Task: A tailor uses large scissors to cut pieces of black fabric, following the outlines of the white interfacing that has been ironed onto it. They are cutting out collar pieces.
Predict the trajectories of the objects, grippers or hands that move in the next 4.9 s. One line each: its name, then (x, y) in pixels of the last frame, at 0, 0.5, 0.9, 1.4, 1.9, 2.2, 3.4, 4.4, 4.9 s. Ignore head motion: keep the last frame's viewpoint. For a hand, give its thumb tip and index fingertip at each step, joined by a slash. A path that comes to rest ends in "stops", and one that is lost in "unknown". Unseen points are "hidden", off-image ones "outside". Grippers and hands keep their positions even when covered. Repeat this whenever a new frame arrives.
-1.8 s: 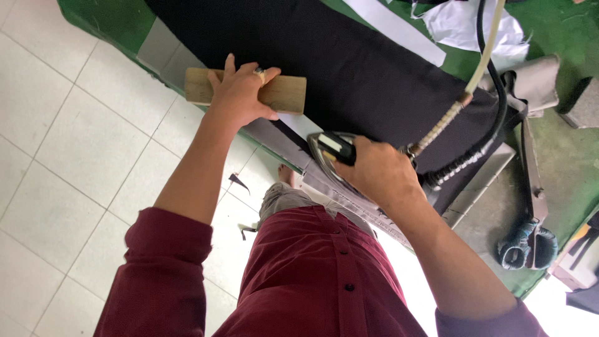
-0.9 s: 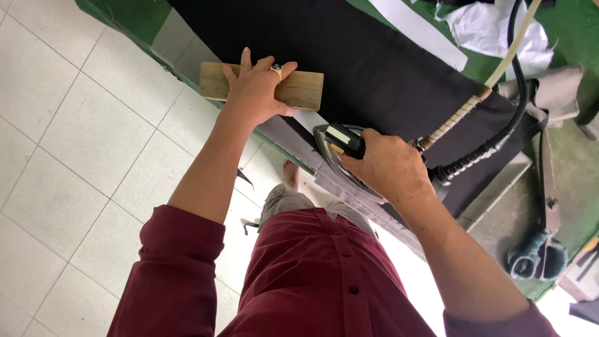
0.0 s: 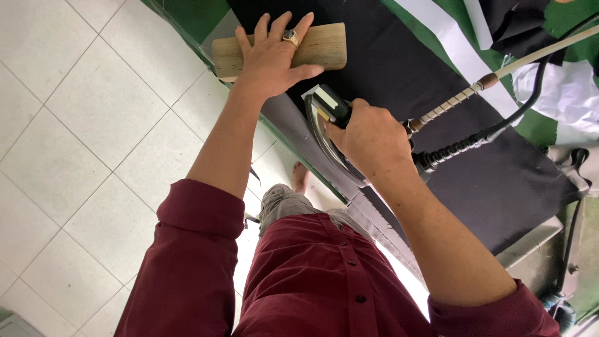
steam iron with black handle: (354, 137) (346, 129) stops
left hand: (321, 71)/(312, 19) (318, 58)/(312, 20) stops
right hand: (325, 126)/(353, 130) (311, 107)/(344, 121) stops

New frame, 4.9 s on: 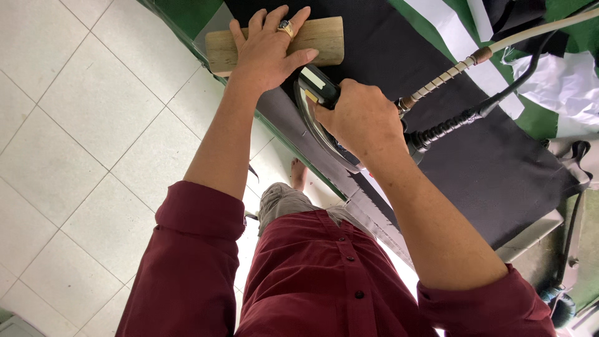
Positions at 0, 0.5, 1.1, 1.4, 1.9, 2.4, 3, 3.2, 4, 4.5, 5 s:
steam iron with black handle: (343, 122) (373, 156) (403, 199) (428, 224) (460, 263) (461, 267) (428, 219) (417, 210) stops
wooden pressing block: (274, 46) (278, 48) (319, 95) (340, 121) (377, 169) (356, 153) (324, 109) (324, 101) stops
left hand: (316, 54)/(308, 14) (302, 82)/(311, 27) (312, 142)/(357, 117) (335, 161)/(378, 141) (375, 205)/(410, 190) (352, 192)/(389, 170) (324, 149)/(357, 116) (323, 138)/(358, 111) (323, 140)/(354, 106) stops
right hand: (309, 102)/(340, 114) (339, 146)/(372, 146) (377, 199)/(403, 202) (403, 235)/(422, 222) (435, 274)/(452, 265) (436, 271)/(456, 267) (398, 222)/(419, 214) (387, 198)/(408, 203) (387, 206)/(401, 189) stops

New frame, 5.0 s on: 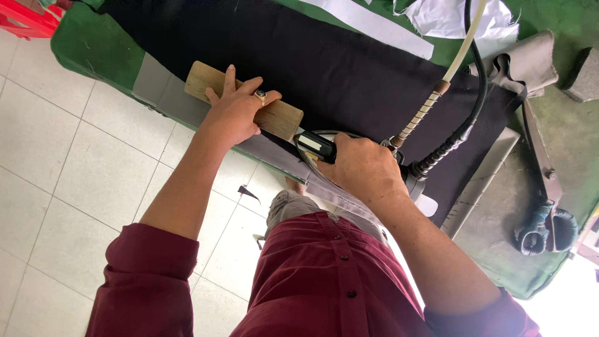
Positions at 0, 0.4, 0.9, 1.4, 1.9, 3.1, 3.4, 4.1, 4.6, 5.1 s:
steam iron with black handle: (350, 164) (350, 163) (412, 194) (430, 202) (426, 202) (427, 203) (427, 203) (426, 203) (423, 203) (366, 171)
wooden pressing block: (244, 101) (244, 102) (292, 137) (323, 152) (324, 153) (324, 153) (324, 153) (323, 153) (259, 122) (242, 83)
left hand: (258, 136)/(277, 100) (257, 139)/(279, 104) (308, 174)/(331, 143) (333, 187)/(361, 161) (332, 187)/(361, 161) (331, 188)/(360, 161) (330, 187)/(359, 160) (330, 187)/(360, 160) (278, 156)/(294, 116) (265, 113)/(274, 65)
right hand: (319, 173)/(338, 157) (318, 173)/(340, 161) (384, 197)/(409, 197) (410, 204)/(434, 202) (410, 200)/(435, 201) (410, 198)/(437, 200) (408, 201)/(436, 201) (409, 200)/(435, 200) (395, 210)/(417, 204) (330, 176)/(354, 166)

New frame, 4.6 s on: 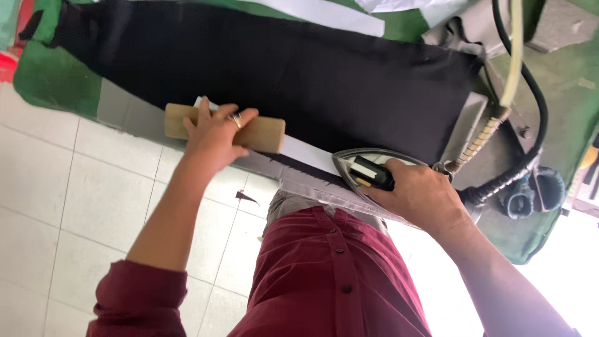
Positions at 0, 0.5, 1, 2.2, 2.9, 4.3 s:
steam iron with black handle: (393, 183) (330, 160) (271, 135) (343, 172) (396, 188) (354, 176)
wooden pressing block: (226, 128) (200, 92) stops
left hand: (247, 158)/(256, 117) (226, 119)/(225, 69) (288, 182)/(282, 177) (391, 233)/(384, 238) (306, 168)/(326, 141) (254, 156)/(256, 132)
right hand: (365, 195)/(389, 185) (294, 171)/(319, 157) (241, 158)/(265, 134) (319, 192)/(335, 164) (376, 212)/(398, 203) (330, 200)/(355, 187)

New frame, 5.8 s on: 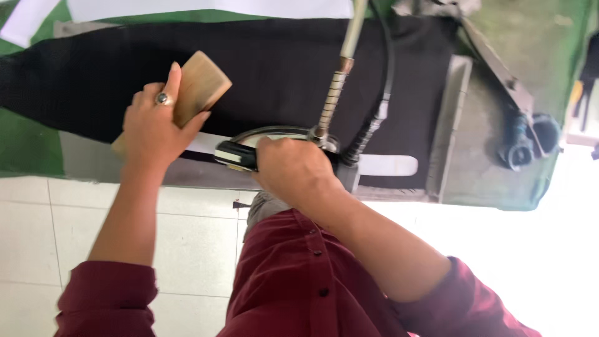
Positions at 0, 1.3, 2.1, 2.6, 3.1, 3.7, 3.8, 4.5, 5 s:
steam iron with black handle: (283, 157) (417, 168) (409, 172) (361, 168) (363, 166) (396, 163) (408, 168) (418, 169) (419, 168)
wooden pressing block: (172, 106) (299, 159) (273, 164) (210, 155) (229, 154) (262, 158) (283, 161) (318, 161) (317, 161)
left hand: (207, 119)/(177, 71) (325, 191)/(344, 155) (299, 196)/(315, 162) (246, 185)/(250, 136) (263, 188)/(269, 139) (293, 191)/(302, 144) (312, 193)/(323, 149) (346, 195)/(362, 152) (346, 194)/(362, 152)
right hand: (258, 172)/(272, 163) (397, 180)/(420, 183) (386, 201)/(398, 189) (339, 192)/(351, 183) (340, 187)/(351, 179) (366, 186)/(384, 183) (385, 182)/(405, 177) (402, 180)/(419, 178) (404, 180)/(421, 179)

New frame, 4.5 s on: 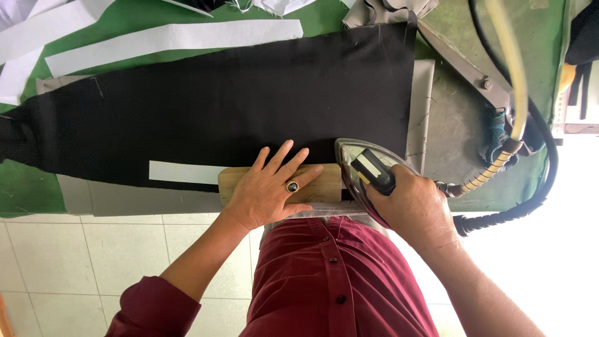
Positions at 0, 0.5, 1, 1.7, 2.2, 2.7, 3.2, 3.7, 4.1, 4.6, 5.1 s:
steam iron with black handle: (384, 183) (384, 182) (383, 181) (384, 181) (383, 180) (374, 187) (346, 192) (345, 190) (346, 190) (373, 186) (409, 192)
wooden pressing block: (280, 184) (280, 185) (281, 185) (280, 185) (280, 184) (234, 190) (212, 187) (212, 188) (213, 187) (262, 189) (305, 190)
left hand: (313, 214)/(323, 172) (313, 213)/(324, 171) (314, 214)/(324, 172) (314, 213)/(324, 172) (314, 213)/(324, 172) (266, 218)/(274, 178) (249, 214)/(253, 174) (249, 214)/(252, 174) (250, 214)/(253, 173) (298, 218)/(304, 175) (337, 218)/(347, 175)
right hand: (366, 196)/(388, 190) (367, 197)/(388, 192) (369, 195)/(389, 192) (368, 195)/(390, 193) (369, 194)/(389, 189) (352, 220)/(369, 207) (321, 236)/(340, 216) (328, 233)/(342, 218) (328, 231)/(341, 216) (356, 204)/(381, 196) (394, 203)/(415, 198)

